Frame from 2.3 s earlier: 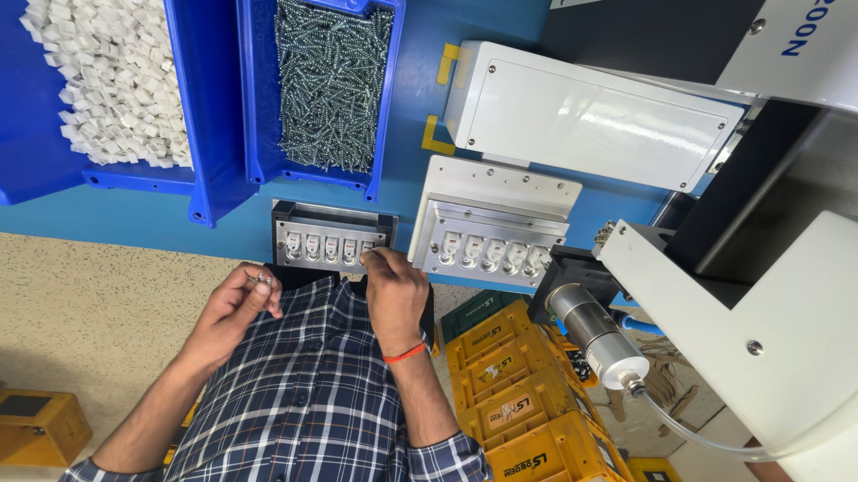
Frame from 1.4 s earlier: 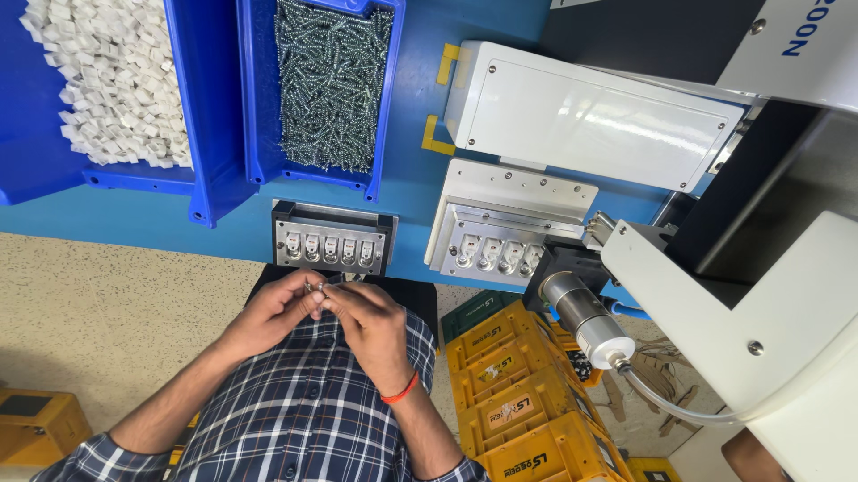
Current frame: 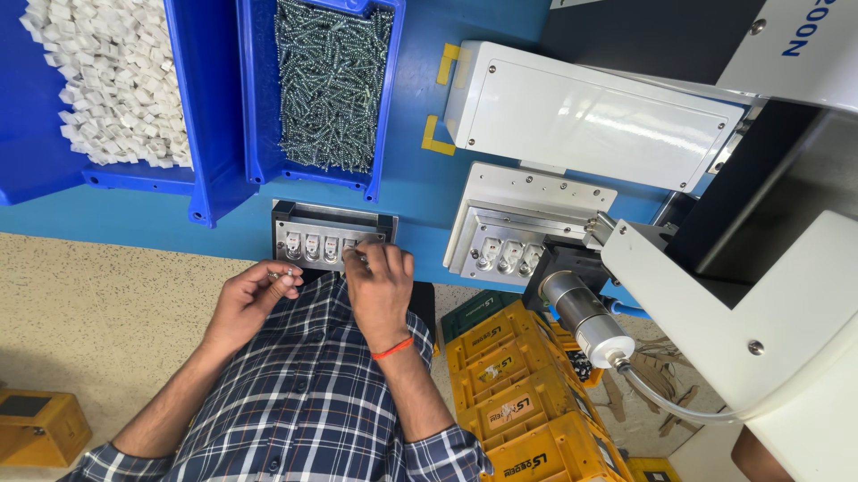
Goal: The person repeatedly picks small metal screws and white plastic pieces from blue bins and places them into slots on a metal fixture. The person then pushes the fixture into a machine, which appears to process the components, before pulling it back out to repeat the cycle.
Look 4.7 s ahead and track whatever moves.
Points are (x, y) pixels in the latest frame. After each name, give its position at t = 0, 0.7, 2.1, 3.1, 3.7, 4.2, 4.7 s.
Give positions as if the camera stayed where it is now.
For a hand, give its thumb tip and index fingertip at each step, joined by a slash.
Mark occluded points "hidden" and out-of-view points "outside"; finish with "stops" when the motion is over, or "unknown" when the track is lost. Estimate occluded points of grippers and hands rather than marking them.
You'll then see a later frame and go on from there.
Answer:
bunch of small metal screws: (283, 277) (302, 280) (285, 283) (265, 265) hidden hidden hidden
left hand: (289, 282)/(298, 273) (305, 290)/(314, 279) (287, 288)/(283, 274) (262, 267)/(272, 261) (234, 256)/(244, 251) (155, 166)/(151, 159) (193, 142)/(171, 117)
right hand: (347, 260)/(348, 254) (324, 283)/(323, 263) (284, 291)/(295, 278) (312, 261)/(312, 251) (299, 264)/(298, 252) (292, 258)/(294, 261) (292, 257)/(291, 247)

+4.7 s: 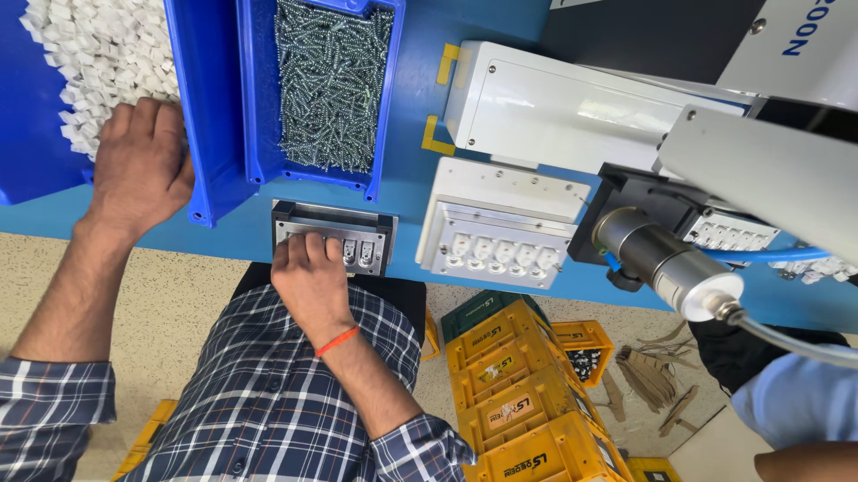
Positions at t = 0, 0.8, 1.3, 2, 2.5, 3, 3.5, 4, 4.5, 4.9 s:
handful of small white plastic pieces: hidden (130, 90) (152, 216) (268, 299) (258, 291) (247, 280) (267, 282) (294, 291) (279, 281) (273, 277)
left hand: (195, 146)/(172, 122) (112, 78)/(118, 87) (147, 215)/(141, 228) (262, 284)/(288, 290) (252, 281)/(269, 281) (247, 277)/(270, 268) (267, 285)/(277, 274) (312, 300)/(320, 293) (277, 277)/(295, 270) (273, 278)/(285, 266)
right hand: (293, 261)/(293, 251) (279, 300)/(290, 279) (243, 335)/(254, 305) (306, 301)/(305, 292) (369, 266)/(369, 257) (367, 263)/(368, 255) (367, 257)/(368, 248) (321, 305)/(314, 289) (352, 261)/(353, 251) (350, 260)/(351, 252)

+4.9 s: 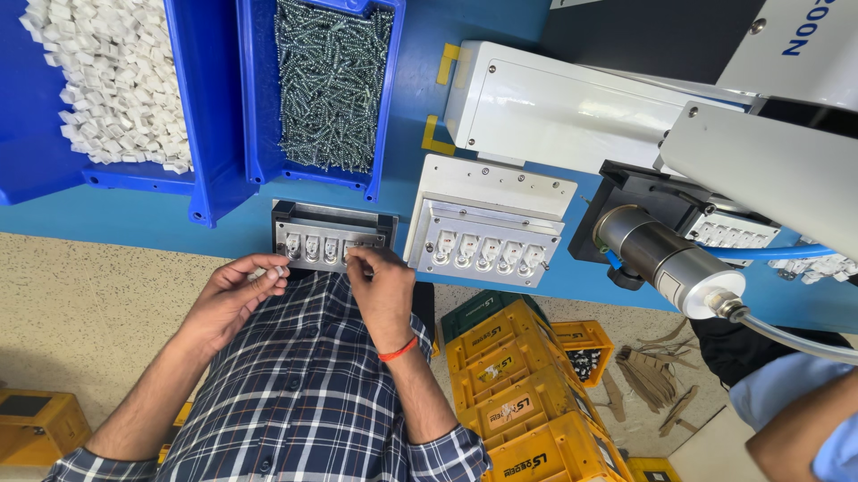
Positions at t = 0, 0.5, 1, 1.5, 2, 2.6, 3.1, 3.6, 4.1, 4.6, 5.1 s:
handful of small white plastic pieces: (272, 273) (277, 275) (281, 279) (265, 270) (268, 268) (266, 266) (257, 265) (250, 262) (250, 266) (252, 267) (160, 231)
left hand: (272, 274)/(284, 263) (280, 279)/(291, 266) (301, 287)/(310, 275) (267, 270)/(284, 262) (262, 270)/(281, 257) (257, 262)/(275, 263) (267, 263)/(283, 252) (246, 263)/(258, 253) (247, 268)/(255, 260) (245, 268)/(256, 262) (150, 229)/(164, 240)
right hand: (350, 257)/(350, 248) (350, 252)/(349, 245) (314, 285)/(310, 275) (333, 253)/(330, 245) (331, 249)/(326, 245) (320, 249)/(309, 237) (317, 252)/(314, 245) (310, 244)/(309, 241) (309, 245)/(308, 244) (300, 248)/(295, 244) (288, 261)/(283, 248)

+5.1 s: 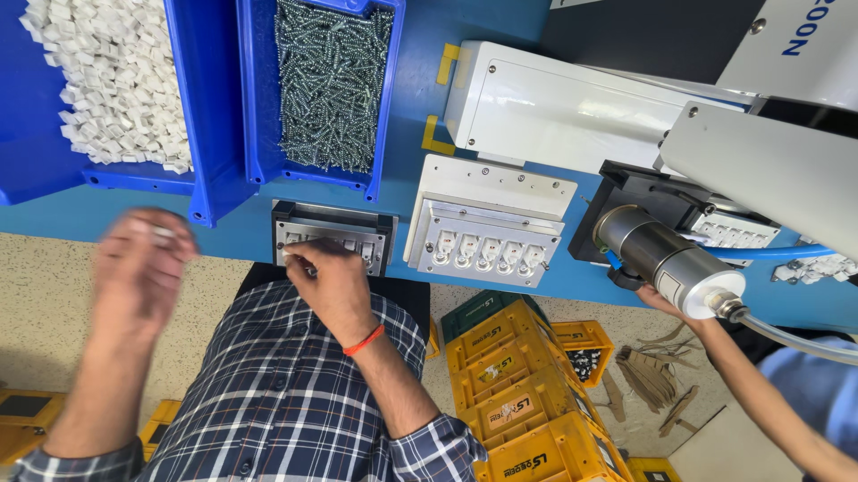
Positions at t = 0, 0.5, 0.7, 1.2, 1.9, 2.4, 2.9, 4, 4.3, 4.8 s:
metal five-slot fixture plate: (330, 241) (330, 241) (330, 241) (330, 241) (330, 241) (330, 241) (330, 241) (461, 300) hidden hidden
metal five-slot fixture plate: (488, 252) (488, 252) (488, 252) (488, 252) (488, 252) (488, 252) (488, 252) (488, 252) (499, 256) (459, 313)
bunch of assembled white plastic housings: hidden hidden hidden hidden (269, 256) (276, 264) (222, 258) hidden hidden hidden
left hand: (151, 231)/(165, 242) (173, 235)/(171, 233) (256, 258)/(257, 245) (289, 262)/(281, 237) (308, 281)/(300, 250) (263, 263)/(276, 258) (184, 244)/(226, 236) (362, 306)/(353, 289) (479, 250)/(504, 212) (413, 307)/(434, 280)
right hand: (288, 263)/(284, 250) (291, 247)/(289, 241) (288, 243)/(285, 240) (290, 243)/(288, 239) (345, 285)/(351, 261) (361, 270)/(363, 245) (199, 273)/(189, 247) (466, 314)/(480, 293) (644, 294)/(657, 275) (649, 248)/(655, 237)

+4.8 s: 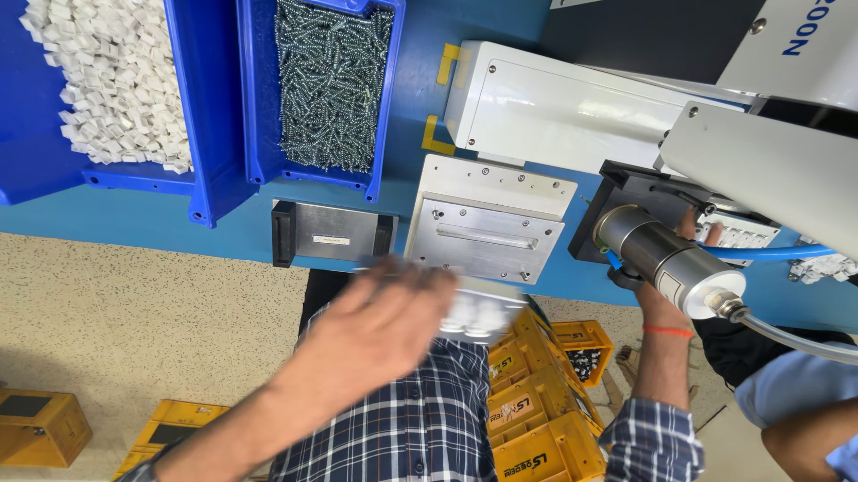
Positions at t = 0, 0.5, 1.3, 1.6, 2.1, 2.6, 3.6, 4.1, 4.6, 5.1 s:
metal five-slot fixture plate: (456, 309) (334, 252) (332, 244) stops
metal five-slot fixture plate: hidden (595, 313) (492, 246) stops
bunch of small metal screws: hidden hidden hidden hidden hidden (337, 114) (349, 245) (332, 318) (309, 307) (271, 259)
left hand: (410, 304)/(430, 277) (323, 283)/(329, 226) (381, 287)/(426, 268) (373, 302)/(361, 260) (340, 175)/(343, 142) (340, 117)/(338, 102) (343, 240)/(361, 226) (341, 327)/(353, 310) (312, 304)/(322, 307) (265, 260)/(286, 262)
right hand: (647, 245)/(653, 234) (590, 323)/(626, 290) (485, 303)/(528, 226) (658, 191)/(723, 173) (706, 174)/(765, 164) (552, 271)/(554, 264) (480, 321)/(480, 315) (347, 333)/(347, 311) (308, 327)/(318, 310) (359, 277)/(366, 271)

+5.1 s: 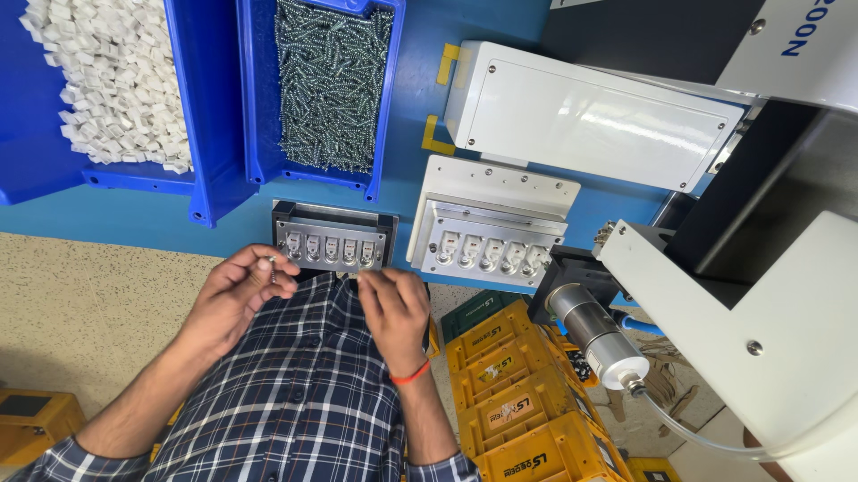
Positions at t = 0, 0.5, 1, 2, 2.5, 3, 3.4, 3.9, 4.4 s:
bunch of small metal screws: (269, 262) (268, 270) (313, 284) (281, 263) (301, 279) (266, 266) (292, 276) (286, 268) (252, 281)
left hand: (263, 264)/(285, 266) (266, 273)/(289, 280) (307, 286)/(323, 292) (285, 268)/(300, 266) (304, 284)/(308, 276) (268, 266)/(277, 267) (287, 281)/(298, 274) (275, 278)/(292, 261) (250, 284)/(265, 247)
right hand: (358, 280)/(365, 274) (366, 261)/(370, 253) (315, 296)/(318, 285) (339, 270)/(341, 253) (310, 295)/(310, 281) (332, 264)/(338, 260) (305, 282)/(306, 266) (305, 277)/(311, 268) (312, 261)/(312, 251)

